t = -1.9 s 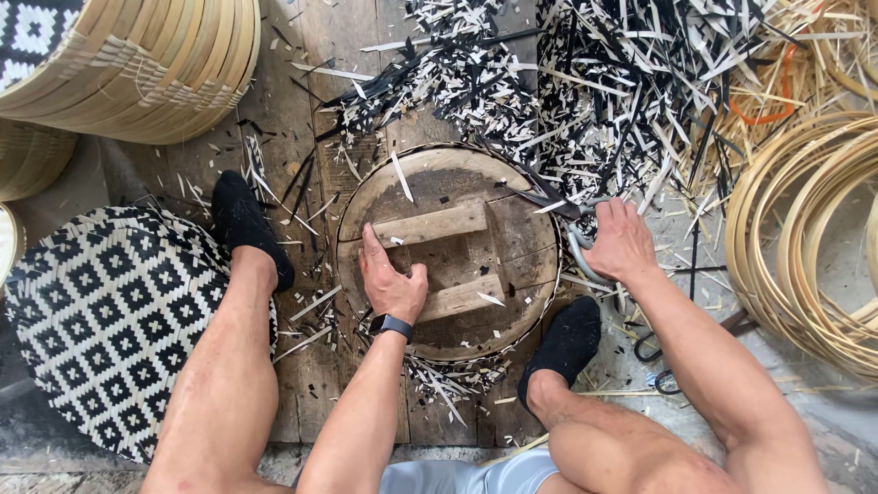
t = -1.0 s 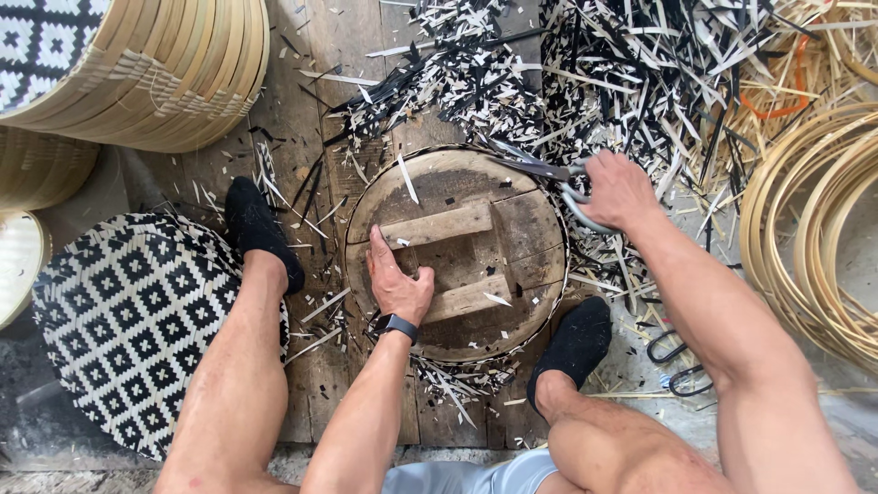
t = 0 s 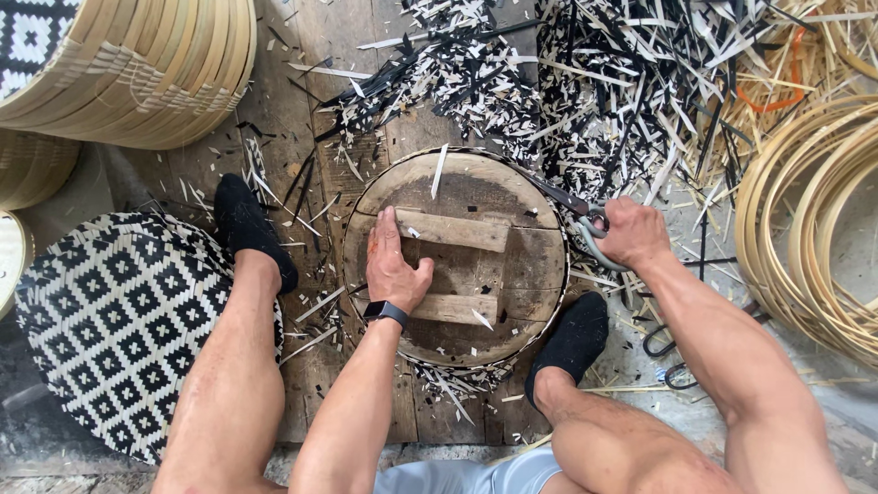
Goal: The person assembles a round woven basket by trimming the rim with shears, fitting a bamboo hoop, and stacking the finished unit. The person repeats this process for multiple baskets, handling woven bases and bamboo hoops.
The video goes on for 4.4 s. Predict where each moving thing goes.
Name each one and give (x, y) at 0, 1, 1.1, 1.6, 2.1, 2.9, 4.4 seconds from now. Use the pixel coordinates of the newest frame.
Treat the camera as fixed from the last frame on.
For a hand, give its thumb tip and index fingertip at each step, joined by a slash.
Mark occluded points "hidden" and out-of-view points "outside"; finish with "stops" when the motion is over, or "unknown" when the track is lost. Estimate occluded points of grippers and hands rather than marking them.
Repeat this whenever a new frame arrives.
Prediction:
grey-handled shears: (584, 217) (591, 227) (592, 223) (581, 209) (568, 194) (628, 166) (634, 186)
left hand: (424, 259)/(386, 206) (426, 259)/(388, 206) (426, 259)/(388, 206) (425, 264)/(398, 200) (432, 258)/(411, 195) (428, 220)/(416, 194) (400, 173)/(386, 170)
right hand: (594, 220)/(611, 223) (589, 236)/(613, 240) (590, 234)/(608, 235) (585, 219)/(611, 223) (575, 207)/(600, 204) (604, 195)/(657, 176) (554, 274)/(564, 277)

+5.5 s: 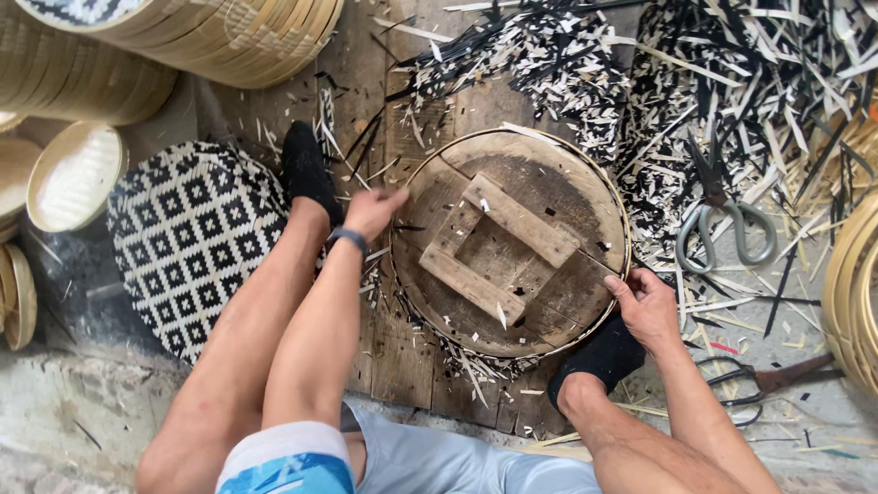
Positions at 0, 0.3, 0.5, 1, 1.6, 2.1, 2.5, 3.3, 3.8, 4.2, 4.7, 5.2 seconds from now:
round wooden mold with handle: (509, 242) (512, 239) (513, 231) (518, 184) (522, 184) (486, 199) (577, 192) (654, 306) (562, 197) (559, 200) (555, 203) (552, 207)
patterned woven tray with bamboo rim: (509, 243) (512, 241) (512, 234) (518, 187) (523, 188) (480, 221) (582, 208) (447, 135) (417, 130) (514, 185) (536, 188) (554, 164)
left hand: (405, 193)/(397, 195) (397, 237)/(394, 241) (397, 233)/(395, 237) (487, 306)/(481, 300) (489, 303)/(479, 293) (402, 288)/(403, 271) (459, 277)/(431, 197) (303, 140)/(309, 117) (213, 114)/(265, 137) (363, 142)/(386, 162) (682, 261)/(664, 205) (482, 301)/(515, 275)
right hand: (609, 281)/(617, 279) (610, 279)/(616, 283) (618, 268)/(628, 267) (608, 271)/(606, 269) (608, 262)/(633, 251) (470, 224)/(497, 178) (535, 219)/(557, 179) (708, 315)/(665, 278) (652, 266)/(609, 237) (628, 310)/(613, 311) (623, 308)/(617, 309) (615, 303)/(614, 302)

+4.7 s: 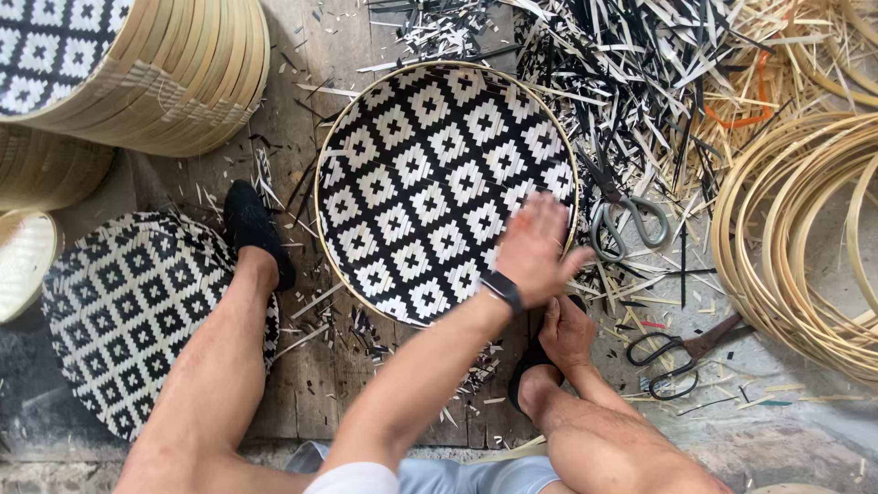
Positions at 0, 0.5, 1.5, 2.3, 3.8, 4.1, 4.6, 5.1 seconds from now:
patterned woven tray with bamboo rim: (447, 195) (456, 181) outside (12, 2) hidden hidden outside outside
black and white woven mat: (155, 324) (155, 324) (155, 324) (155, 324) (137, 344) outside (450, 241) (470, 211)
left hand: (580, 244)/(556, 201) (428, 313)/(453, 284) (95, 84)/(101, 54) (113, 87)/(117, 67) (218, 360)/(215, 348) outside (466, 379)/(495, 347) (363, 239)/(352, 237)
right hand: (552, 299)/(549, 303) (546, 299)/(547, 299) (557, 299)/(560, 287) (558, 296)/(562, 285) (554, 293)/(561, 298) (562, 295)/(568, 297) (615, 260)/(601, 257) (579, 240)/(582, 230)

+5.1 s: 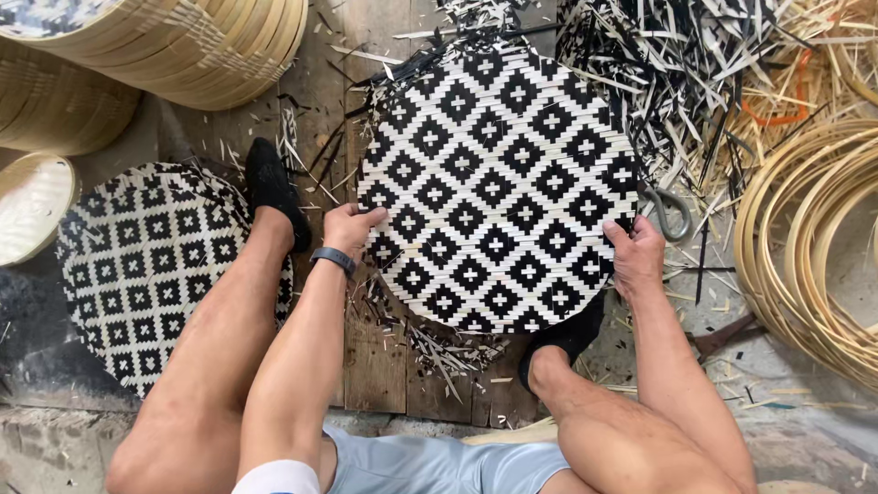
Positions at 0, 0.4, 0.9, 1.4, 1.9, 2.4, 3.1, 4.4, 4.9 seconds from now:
black and white woven mat: (497, 189) (499, 188) (503, 185) (475, 208) (511, 223) stops
bamboo hoop: hidden hidden hidden outside outside (584, 261) outside (490, 289) (526, 386)
left hand: (386, 210)/(375, 208) (384, 196)/(370, 192) (390, 198)/(373, 188) (358, 208)/(337, 204) (372, 151)/(375, 137) (290, 183)/(337, 205) (351, 307)/(381, 382) (255, 261)/(287, 298) (300, 239)/(346, 264)
right hand: (607, 225)/(610, 216) (606, 229)/(611, 216) (616, 212)/(623, 208) outside outside (649, 472)/(616, 393) (388, 359)/(456, 341) (758, 148)/(753, 114) (706, 208)/(684, 191)

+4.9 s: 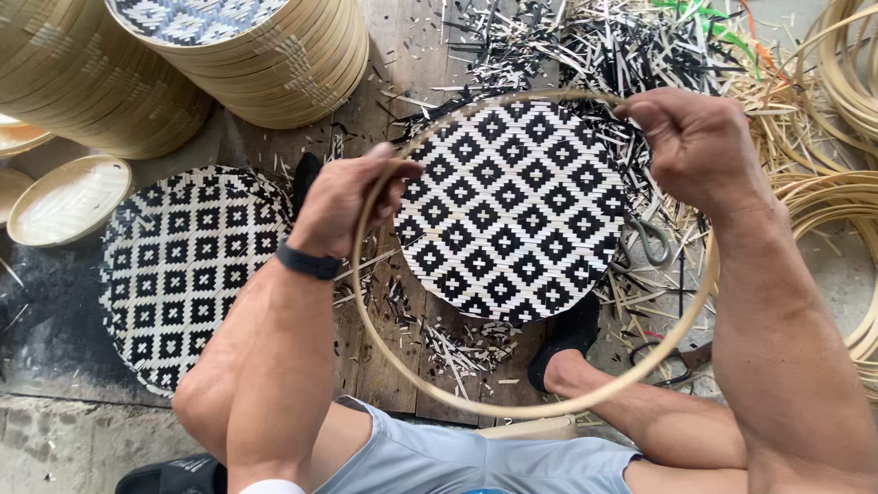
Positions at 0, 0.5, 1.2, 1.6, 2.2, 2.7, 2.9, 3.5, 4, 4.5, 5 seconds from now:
bamboo hoop: (535, 254) (582, 263) (551, 229) (488, 113) (453, 118) (514, 167) (496, 175) (496, 185) (492, 191) (520, 91) (524, 170)
left hand: (377, 146)/(404, 173) (427, 182)/(440, 218) (412, 165)/(435, 194) (313, 161)/(337, 185) (352, 177)/(378, 215) (347, 172)/(361, 174) (346, 184)/(364, 194) (394, 191)/(383, 179) (389, 201)/(383, 177) (518, 147)/(513, 127) (373, 160)/(389, 168)
right hand: (638, 107)/(626, 115) (518, 158)/(594, 148) (523, 131)/(579, 124) (685, 82)/(659, 93) (695, 95)/(640, 88) (655, 144)/(630, 146) (635, 155)/(625, 140) (589, 204)/(594, 177) (589, 212)/(593, 207) (655, 94)/(627, 83) (660, 143)/(631, 171)

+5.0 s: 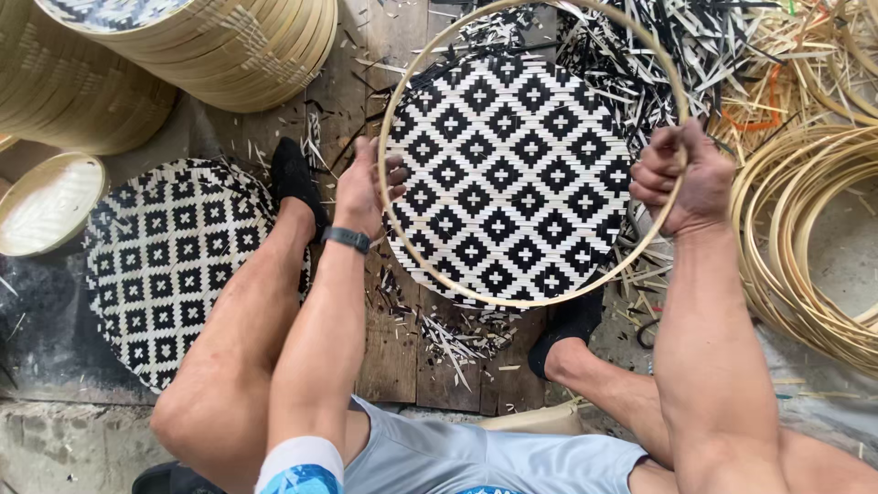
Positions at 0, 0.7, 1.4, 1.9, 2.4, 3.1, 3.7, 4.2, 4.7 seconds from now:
black and white woven mat: (506, 181) (506, 181) (506, 181) (506, 181) (506, 181) (506, 181) (493, 156) (492, 165) (495, 157)
bamboo hoop: (532, 151) (506, 177) (503, 172) (500, 168) (497, 170) (492, 172) (496, 162) stops
left hand: (364, 143)/(385, 146) (347, 163)/(360, 175) (392, 168)/(384, 170) (393, 175)/(383, 168) (393, 182)/(385, 174) (391, 187)/(382, 177) (443, 103)/(430, 71) unknown
right hand: (700, 112)/(661, 148) (653, 132)/(636, 160) (609, 169)/(617, 152) (606, 172)/(613, 162) (596, 176)/(605, 169) (593, 181)/(600, 174) (488, 283)/(482, 206) (480, 273)/(471, 219) (449, 257)/(469, 222)

